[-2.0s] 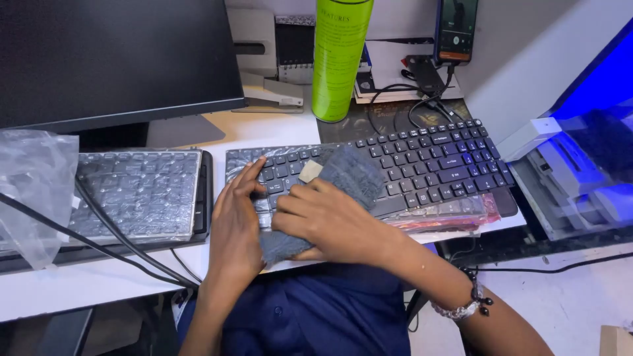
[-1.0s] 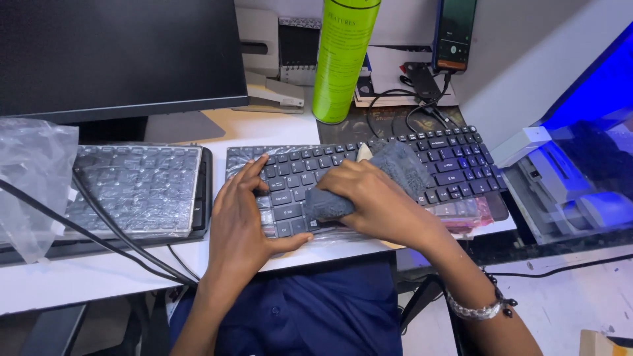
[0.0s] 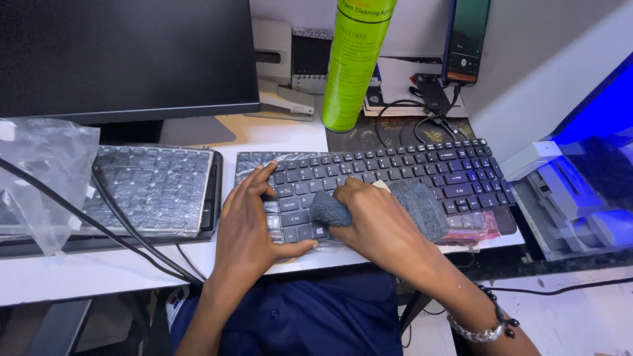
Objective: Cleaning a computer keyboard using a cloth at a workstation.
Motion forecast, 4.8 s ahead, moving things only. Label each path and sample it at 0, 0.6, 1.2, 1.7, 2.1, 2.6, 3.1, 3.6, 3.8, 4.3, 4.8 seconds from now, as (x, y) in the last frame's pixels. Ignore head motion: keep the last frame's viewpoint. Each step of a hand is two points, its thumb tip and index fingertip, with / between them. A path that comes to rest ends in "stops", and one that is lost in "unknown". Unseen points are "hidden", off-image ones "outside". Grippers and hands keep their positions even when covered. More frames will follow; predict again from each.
dark gray cleaning cloth: (384, 208) (381, 210) (385, 197) (409, 182) (389, 185) (425, 157) (346, 204) (450, 186) (485, 184) (444, 176) (342, 196)
right hand: (335, 230)/(343, 215) (330, 227)/(343, 214) (340, 204)/(342, 184) (339, 184)/(370, 171) (329, 208)/(350, 185) (363, 151)/(396, 143) (269, 262)/(296, 225) (391, 190)/(417, 193) (441, 172)/(458, 181) (384, 173)/(410, 182) (281, 245)/(292, 214)

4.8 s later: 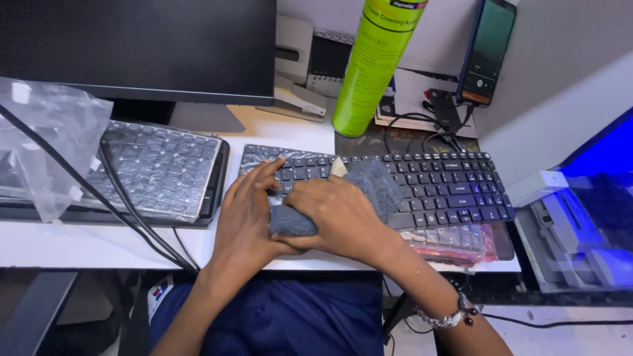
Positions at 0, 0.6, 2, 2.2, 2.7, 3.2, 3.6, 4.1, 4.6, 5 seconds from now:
dark gray cleaning cloth: (344, 198) (338, 186) (485, 196) (481, 201) (394, 193) (333, 201) (340, 204) (426, 209) (474, 207) (426, 199)
left hand: (307, 244)/(279, 189) (316, 245)/(278, 166) (316, 249)/(280, 203) (314, 248)/(280, 202) (316, 248)/(282, 199) (287, 212)/(286, 169) (292, 222)/(287, 191) (312, 250)/(276, 194) (312, 250)/(275, 199) (313, 248)/(276, 201)
right hand: (277, 239)/(292, 210) (288, 222)/(292, 197) (434, 179)/(452, 174) (421, 188)/(441, 182) (321, 212)/(355, 208) (261, 246)/(287, 221) (267, 235)/(295, 214) (358, 200)/(392, 217) (423, 185)/(438, 183) (358, 199)/(379, 202)

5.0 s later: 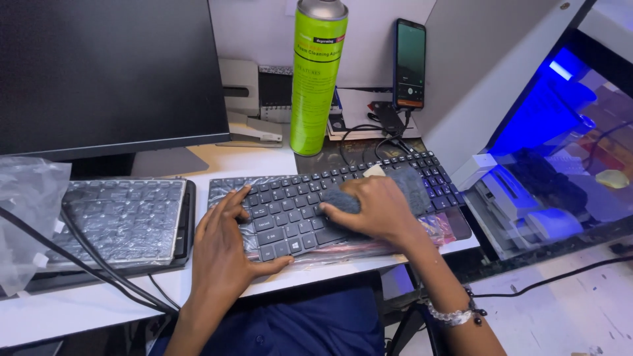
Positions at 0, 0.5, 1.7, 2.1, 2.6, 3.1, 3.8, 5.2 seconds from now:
dark gray cleaning cloth: (381, 195) (310, 217) (338, 216) (407, 190) (396, 181) (299, 216) (304, 216) (319, 221)
left hand: (291, 261)/(247, 223) (261, 248)/(249, 217) (286, 260)/(248, 226) (288, 264)/(245, 225) (291, 261)/(247, 223) (264, 235)/(252, 212) (262, 241)/(252, 218) (285, 259)/(239, 199)
right hand: (322, 206)/(343, 206) (248, 256)/(276, 241) (272, 240)/(304, 234) (357, 182)/(376, 196) (342, 182)/(351, 183) (238, 260)/(262, 239) (239, 261)/(263, 234) (250, 231)/(284, 231)

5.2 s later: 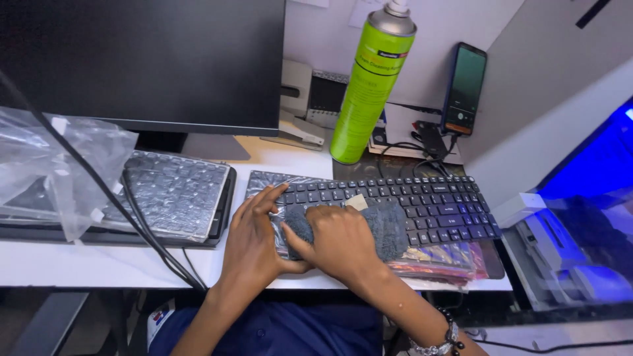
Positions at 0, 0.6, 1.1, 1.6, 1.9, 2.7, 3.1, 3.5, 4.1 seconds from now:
dark gray cleaning cloth: (351, 229) (333, 214) (378, 206) (455, 207) (446, 205) (338, 208) (346, 207) (423, 201) (458, 202)
left hand: (310, 261)/(279, 194) (314, 264)/(276, 191) (314, 267)/(281, 187) (315, 266)/(278, 187) (316, 266)/(277, 213) (315, 263)/(271, 192) (314, 265)/(279, 190) stops
right hand: (284, 226)/(315, 232) (266, 217)/(294, 211) (324, 202)/(347, 194) (416, 179)/(428, 198) (395, 183)/(409, 183) (273, 205)/(298, 198) (280, 209)/(305, 202) (373, 178)/(389, 190) (413, 171)/(433, 170)

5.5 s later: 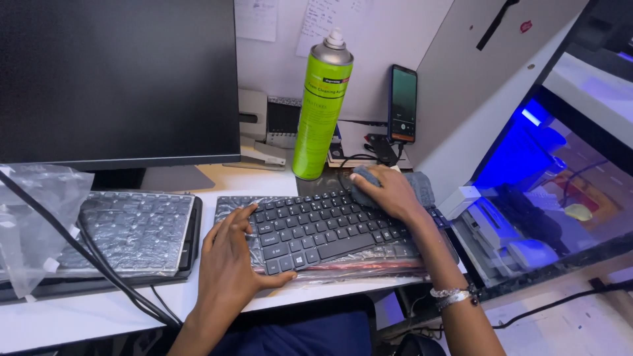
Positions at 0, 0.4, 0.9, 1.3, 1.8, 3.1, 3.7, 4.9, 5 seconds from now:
dark gray cleaning cloth: (393, 188) (302, 211) (399, 202) (392, 207) (300, 227) (394, 211) (299, 219) (387, 192) (365, 194)
left hand: (294, 277)/(252, 235) (290, 276)/(237, 219) (294, 278)/(249, 225) (294, 278)/(250, 233) (284, 279)/(247, 217) (296, 279)/(247, 216) (287, 274)/(248, 209) (294, 275)/(247, 217) (294, 276)/(247, 215)
right hand: (354, 174)/(358, 169) (244, 225)/(261, 221) (359, 194)/(364, 188) (349, 202)/(358, 191) (237, 253)/(260, 244) (354, 211)/(360, 200) (243, 246)/(256, 223) (346, 178)/(350, 178) (319, 186)/(324, 183)

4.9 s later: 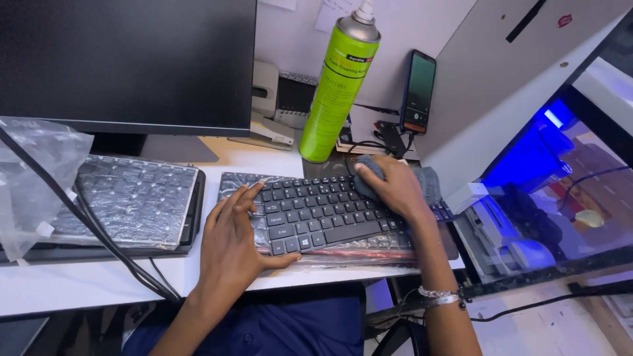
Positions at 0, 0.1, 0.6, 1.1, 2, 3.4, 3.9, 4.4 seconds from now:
dark gray cleaning cloth: (398, 183) (376, 182) (345, 188) (361, 198) (341, 203) (366, 219) (382, 196) (532, 196)
left hand: (297, 258)/(254, 196) (297, 259)/(255, 194) (295, 261)/(252, 204) (293, 264)/(254, 208) (292, 263)/(253, 205) (293, 262)/(256, 192) (295, 262)/(255, 212) (312, 282)/(278, 198)
right hand: (358, 165)/(360, 165) (331, 170)/(334, 168) (289, 191)/(308, 189) (311, 196)/(330, 201) (282, 208)/(303, 214) (313, 216)/(335, 223) (373, 173)/(363, 182) outside/(552, 169)

